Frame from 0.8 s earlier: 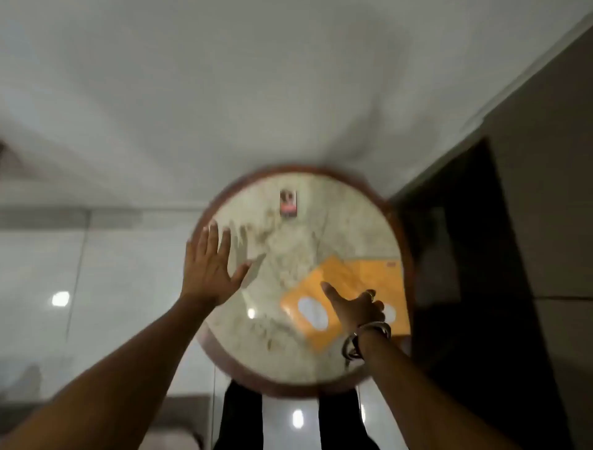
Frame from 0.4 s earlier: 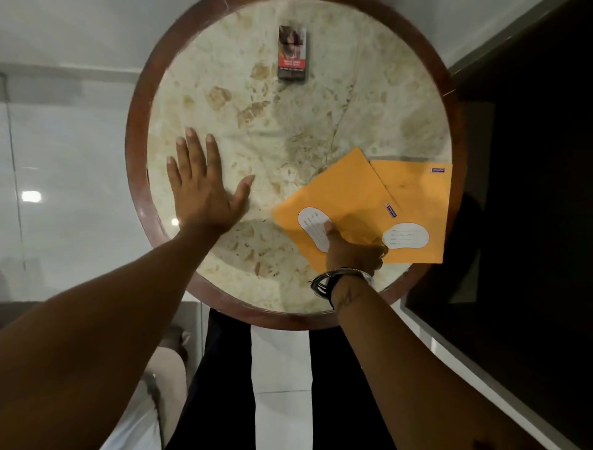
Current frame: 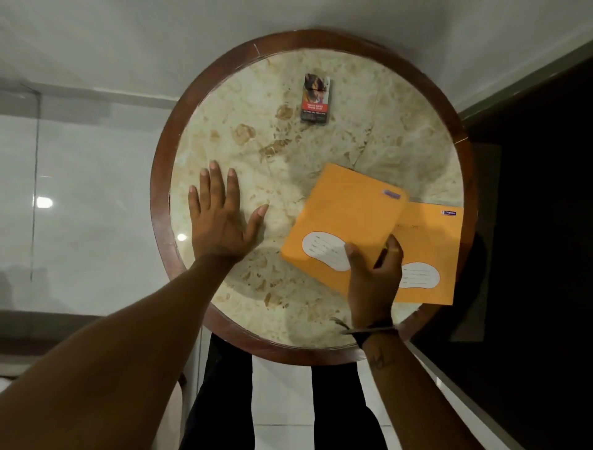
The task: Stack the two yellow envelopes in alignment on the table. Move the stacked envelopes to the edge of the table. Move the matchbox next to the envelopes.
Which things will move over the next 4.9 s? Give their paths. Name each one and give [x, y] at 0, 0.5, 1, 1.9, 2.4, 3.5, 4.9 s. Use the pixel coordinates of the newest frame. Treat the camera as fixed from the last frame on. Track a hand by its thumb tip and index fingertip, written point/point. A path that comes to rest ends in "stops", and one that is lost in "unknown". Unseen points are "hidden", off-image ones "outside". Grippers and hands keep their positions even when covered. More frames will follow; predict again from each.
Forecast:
yellow envelope with white label: [345, 229] [324, 209] [324, 209] hidden hidden hidden hidden
yellow envelope with white label: [421, 252] [421, 252] [415, 256] [328, 207] [334, 187] [405, 130] [397, 125]
left hand: [260, 205]/[226, 169] [261, 206]/[227, 169] [261, 206]/[226, 169] [263, 206]/[236, 176] [309, 169]/[295, 171] [391, 121]/[359, 122] [268, 165]/[234, 122]

